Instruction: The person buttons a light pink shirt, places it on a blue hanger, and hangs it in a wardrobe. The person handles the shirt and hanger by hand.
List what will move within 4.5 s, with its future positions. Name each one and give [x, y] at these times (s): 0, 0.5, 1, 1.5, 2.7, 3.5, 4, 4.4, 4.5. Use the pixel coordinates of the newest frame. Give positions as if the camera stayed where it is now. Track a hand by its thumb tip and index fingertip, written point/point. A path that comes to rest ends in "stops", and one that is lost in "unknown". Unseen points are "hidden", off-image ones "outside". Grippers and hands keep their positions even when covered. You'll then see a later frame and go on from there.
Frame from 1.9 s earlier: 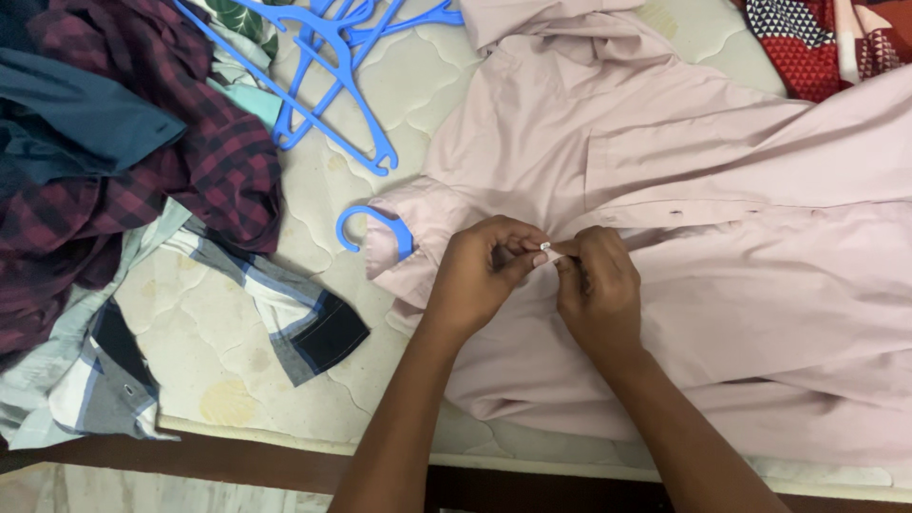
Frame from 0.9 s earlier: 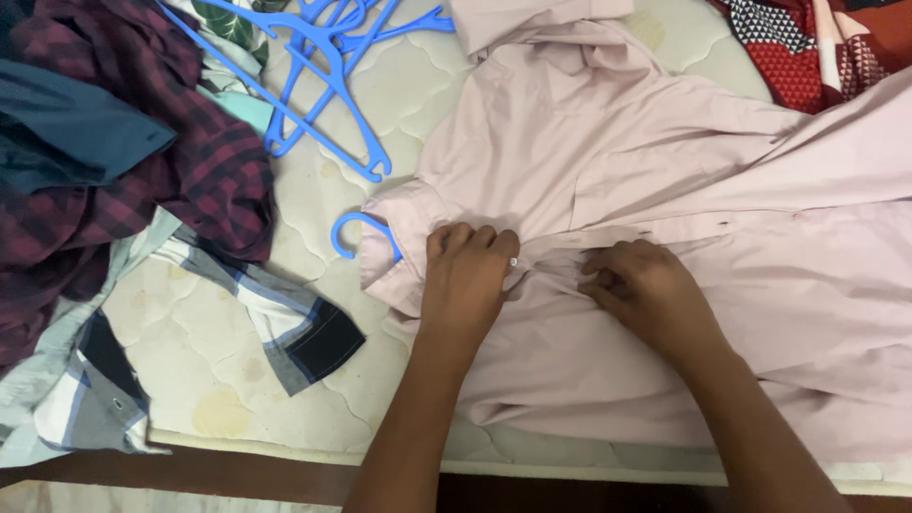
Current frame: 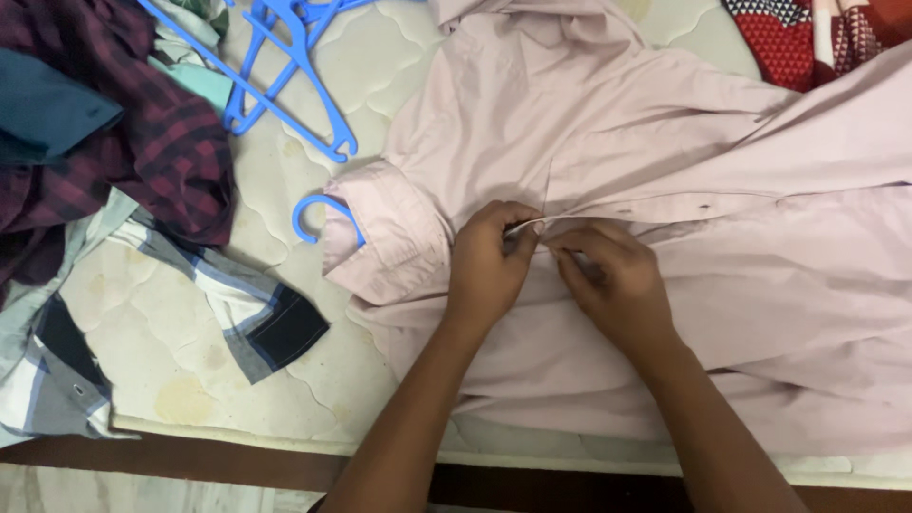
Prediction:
light pink shirt: [627, 228] [628, 228] [624, 228] [627, 223] [644, 218] stops
left hand: [534, 226]/[536, 217] [541, 234]/[540, 230] [546, 237]/[551, 231] [551, 244]/[555, 230] [558, 251]/[560, 232] [536, 257]/[527, 257] [573, 244]/[561, 221] [585, 227]/[581, 222] [583, 233]/[581, 226]
right hand: [558, 258]/[555, 242] [569, 251]/[565, 233] [570, 251]/[567, 232] [570, 240]/[569, 210] [585, 243]/[582, 234] [609, 250]/[611, 229] [595, 261]/[600, 244] [606, 250]/[597, 230] [603, 252]/[598, 236]

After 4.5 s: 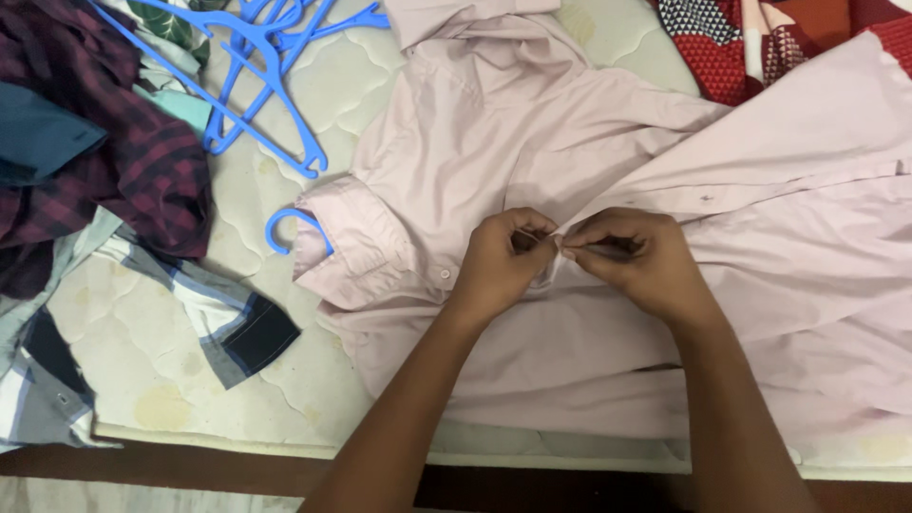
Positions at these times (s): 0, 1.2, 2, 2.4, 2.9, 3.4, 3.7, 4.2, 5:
light pink shirt: [613, 228] [606, 231] [609, 233] [606, 232] [609, 238] [608, 231] [595, 241] [567, 237] [480, 279]
blue plastic hanger: [325, 238] [325, 238] [325, 238] [325, 238] [325, 238] [325, 238] [301, 240] [277, 242] [159, 331]
left hand: [557, 241]/[555, 235] [550, 240]/[561, 235] [562, 249]/[560, 238] [573, 254]/[567, 229] [582, 250]/[576, 231] [549, 262]/[540, 256] [338, 231]/[357, 181] [198, 249]/[207, 231] [434, 280]/[443, 249]
right hand: [576, 259]/[572, 244] [586, 253]/[578, 236] [575, 252]/[570, 231] [590, 244]/[585, 232] [603, 237]/[600, 228] [617, 248]/[607, 216] [633, 248]/[622, 240] [630, 242]/[624, 236] [471, 311]/[465, 296]

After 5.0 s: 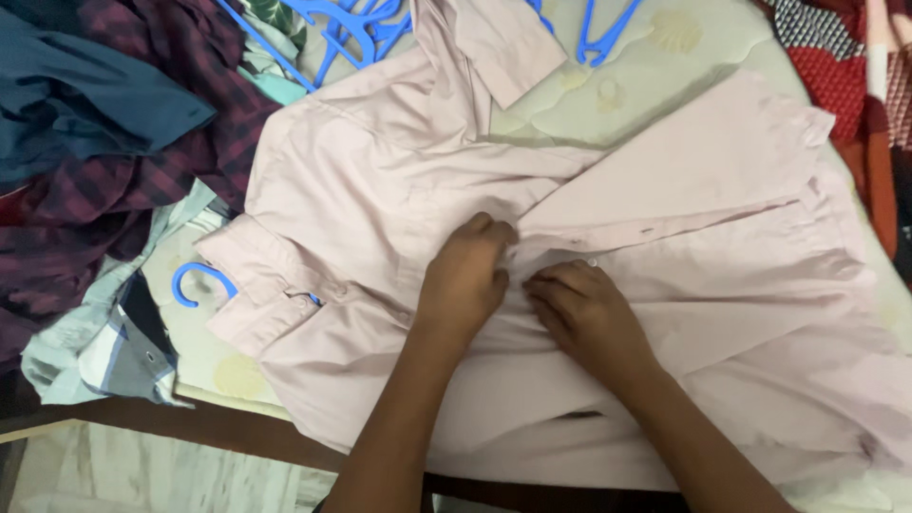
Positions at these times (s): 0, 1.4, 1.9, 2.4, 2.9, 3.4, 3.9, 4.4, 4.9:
left hand: [501, 267]/[515, 236] [543, 243]/[544, 243] [532, 244]/[545, 249] [538, 251]/[551, 247] [547, 264]/[545, 258] [552, 272]/[546, 263] [556, 281]/[548, 268] [554, 275]/[542, 265] [493, 281]/[505, 271]
right hand: [535, 302]/[531, 286] [562, 270]/[561, 254] [565, 269]/[561, 256] [559, 272]/[556, 257] [556, 270]/[559, 256] [566, 268]/[565, 256] [574, 269]/[570, 260] [569, 269]/[569, 263] [593, 273]/[602, 247]

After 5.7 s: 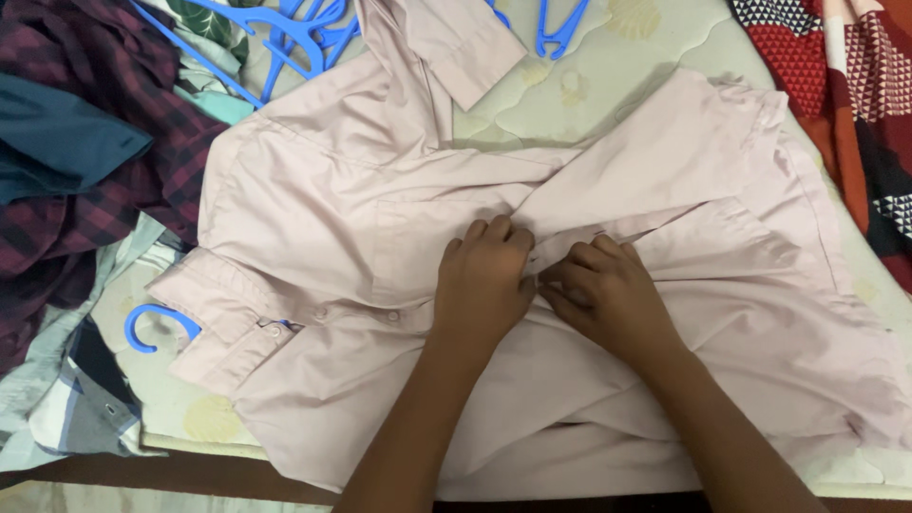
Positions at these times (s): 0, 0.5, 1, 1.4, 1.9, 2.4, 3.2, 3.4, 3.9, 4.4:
left hand: [517, 280]/[522, 256] [521, 252]/[523, 245] [538, 251]/[535, 249] [539, 255]/[541, 254] [525, 264]/[546, 252] [547, 279]/[547, 262] [551, 287]/[545, 268] [483, 283]/[493, 277] [541, 268]/[545, 249] [539, 240]/[539, 240]
right hand: [547, 297]/[550, 286] [550, 284]/[552, 273] [556, 273]/[557, 256] [559, 274]/[559, 261] [559, 278]/[556, 265] [565, 279]/[555, 253] [572, 271]/[570, 256] [586, 267]/[583, 249] [568, 283]/[571, 257] [563, 284]/[571, 249]

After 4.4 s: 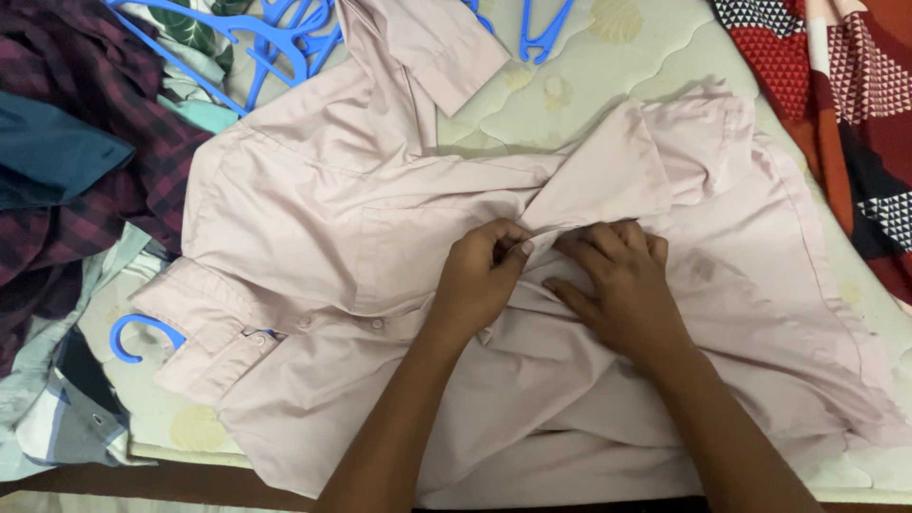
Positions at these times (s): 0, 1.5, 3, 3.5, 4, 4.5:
light pink shirt: [506, 292] [604, 291] [628, 295] stops
blue plastic hanger: [177, 338] [403, 245] [533, 229] [521, 262] [540, 273] [540, 279]
left hand: [530, 245]/[531, 245] [403, 232]/[381, 209] [502, 244]/[479, 196] [472, 218]/[475, 198] [481, 223]/[499, 229] [467, 214]/[483, 228]

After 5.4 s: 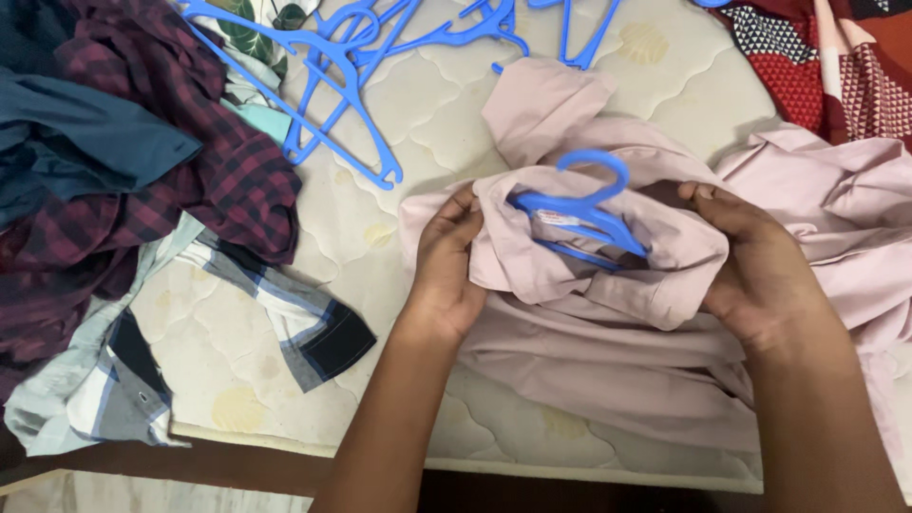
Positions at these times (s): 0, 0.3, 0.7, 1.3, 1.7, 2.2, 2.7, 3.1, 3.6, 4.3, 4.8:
light pink shirt: [648, 278] [650, 278] [654, 280] [655, 283] [649, 284] [650, 280] [649, 283] [656, 280] [658, 283] [669, 272] hidden
blue plastic hanger: [581, 212] [581, 206] [575, 234] [575, 222] [573, 219] [580, 197] [577, 190] [581, 174] [584, 179] [620, 114] hidden
left hand: [480, 208]/[487, 188] [488, 245]/[484, 206] [477, 225]/[478, 214] [487, 226]/[474, 215] [523, 232]/[483, 230] [529, 243]/[485, 221] [511, 216]/[494, 198] [527, 240]/[524, 209] [546, 283]/[549, 206] [545, 151]/[529, 107] unknown
right hand: [707, 199]/[685, 195] [678, 210]/[669, 197] [691, 219]/[674, 190] [684, 236]/[708, 227] [650, 237]/[682, 242] [627, 255]/[665, 223] [623, 258]/[639, 247] [629, 230]/[653, 212] [573, 283]/[577, 240] [652, 214]/[686, 144] unknown

